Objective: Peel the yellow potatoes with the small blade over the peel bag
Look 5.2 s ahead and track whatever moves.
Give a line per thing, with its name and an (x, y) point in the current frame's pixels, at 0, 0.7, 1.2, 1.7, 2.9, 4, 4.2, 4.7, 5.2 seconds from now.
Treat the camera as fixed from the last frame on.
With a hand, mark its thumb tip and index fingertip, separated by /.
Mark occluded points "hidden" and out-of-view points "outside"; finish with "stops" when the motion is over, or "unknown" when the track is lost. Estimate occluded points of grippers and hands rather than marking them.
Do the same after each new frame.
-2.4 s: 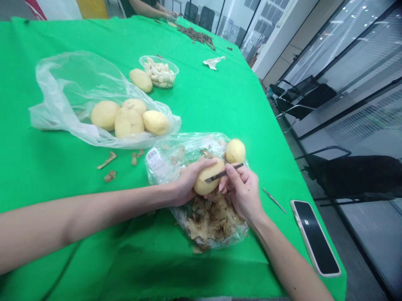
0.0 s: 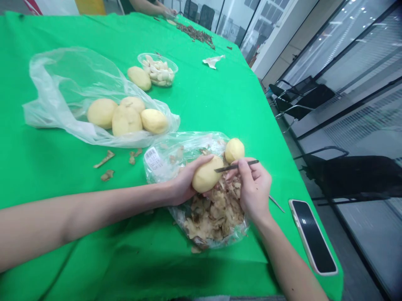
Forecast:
right hand: (240, 160)/(233, 166) (246, 156)/(241, 161) (240, 160)/(237, 165) (235, 161)/(234, 168) (234, 163)/(232, 170) (234, 162)/(232, 171) (233, 162)/(231, 171) (231, 162)/(230, 173) (232, 161)/(230, 174)

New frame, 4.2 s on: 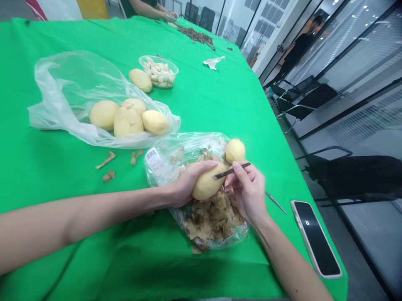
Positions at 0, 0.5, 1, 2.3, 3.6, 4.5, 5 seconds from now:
small dark metal blade: (232, 171) (231, 171) (231, 170) (228, 173) stops
right hand: (233, 162)/(232, 171) (231, 162)/(230, 173) (232, 161)/(230, 174) (226, 167)/(225, 184) (223, 168)/(222, 187) (224, 167)/(223, 189) (224, 168)/(224, 191)

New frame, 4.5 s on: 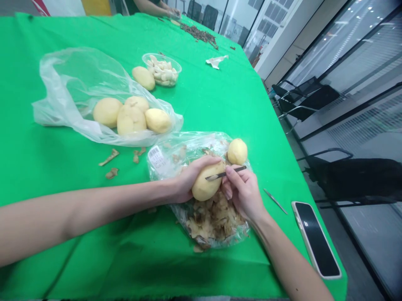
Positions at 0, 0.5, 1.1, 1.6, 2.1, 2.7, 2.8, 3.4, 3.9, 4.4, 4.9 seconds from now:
small dark metal blade: (226, 173) (228, 174) (232, 172) (228, 174) (222, 179) (248, 168) (234, 173) (241, 167) (232, 171) (221, 179) (230, 172)
left hand: (220, 158)/(224, 175) (217, 159)/(224, 176) (218, 157)/(224, 174) (217, 157)/(223, 175) (217, 157)/(224, 172) (217, 154)/(223, 171) (214, 151)/(224, 170) (214, 152)/(222, 171) (215, 155)/(223, 175) unknown
right hand: (226, 166)/(226, 188) (226, 167)/(227, 190) (230, 165)/(232, 189) (227, 169)/(227, 190) (220, 175)/(219, 194) (247, 163)/(239, 184) (236, 166)/(231, 188) (241, 160)/(237, 184) (232, 164)/(231, 188) (222, 170)/(220, 191) (229, 166)/(226, 186)

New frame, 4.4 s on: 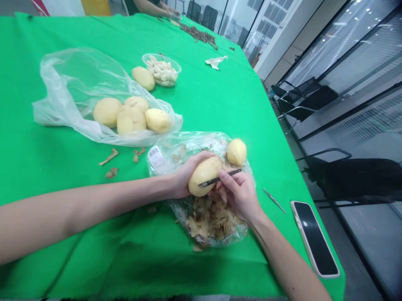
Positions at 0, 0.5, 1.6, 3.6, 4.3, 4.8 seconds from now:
small dark metal blade: (220, 178) (229, 171) (221, 177) (222, 178) (219, 180) (223, 179)
right hand: (221, 169)/(219, 190) (228, 165)/(225, 186) (219, 172)/(216, 191) (219, 176)/(216, 191) stops

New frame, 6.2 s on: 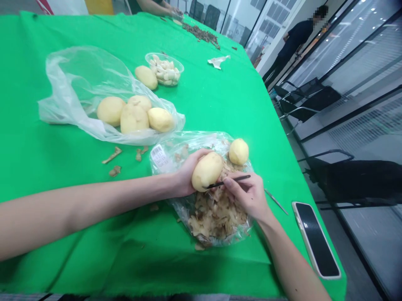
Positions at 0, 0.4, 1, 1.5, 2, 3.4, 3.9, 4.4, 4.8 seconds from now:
small dark metal blade: (227, 181) (244, 164) (241, 171) (236, 169) (248, 163) (252, 157) (245, 160) (245, 160) (240, 164)
left hand: (214, 152)/(220, 163) (213, 153)/(223, 168) (213, 153)/(223, 167) (212, 152)/(222, 166) (214, 153)/(223, 170) (216, 154)/(226, 165) (216, 154)/(226, 167) stops
right hand: (219, 180)/(215, 195) (242, 161)/(233, 174) (239, 166)/(232, 181) (235, 166)/(232, 186) (247, 160)/(236, 173) (250, 153)/(240, 170) (244, 153)/(239, 172) (240, 156)/(239, 173) (241, 158)/(238, 178)

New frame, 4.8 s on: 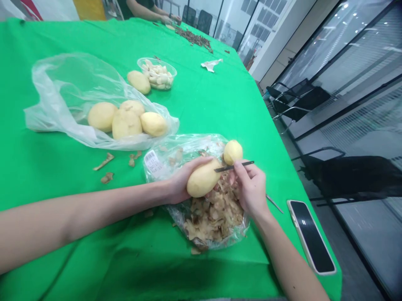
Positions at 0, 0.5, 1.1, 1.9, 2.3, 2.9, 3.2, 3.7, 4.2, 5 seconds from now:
small dark metal blade: (234, 166) (242, 162) (234, 167) (235, 167) (233, 169) (231, 169) (233, 169) (230, 170) stops
right hand: (234, 161)/(232, 180) (241, 157)/(238, 174) (237, 160)/(231, 181) (235, 161)/(231, 181) (232, 162)/(230, 184) (231, 163)/(230, 184) (231, 163)/(230, 184) (229, 163)/(230, 186) (230, 164)/(230, 184) (227, 165)/(228, 184)

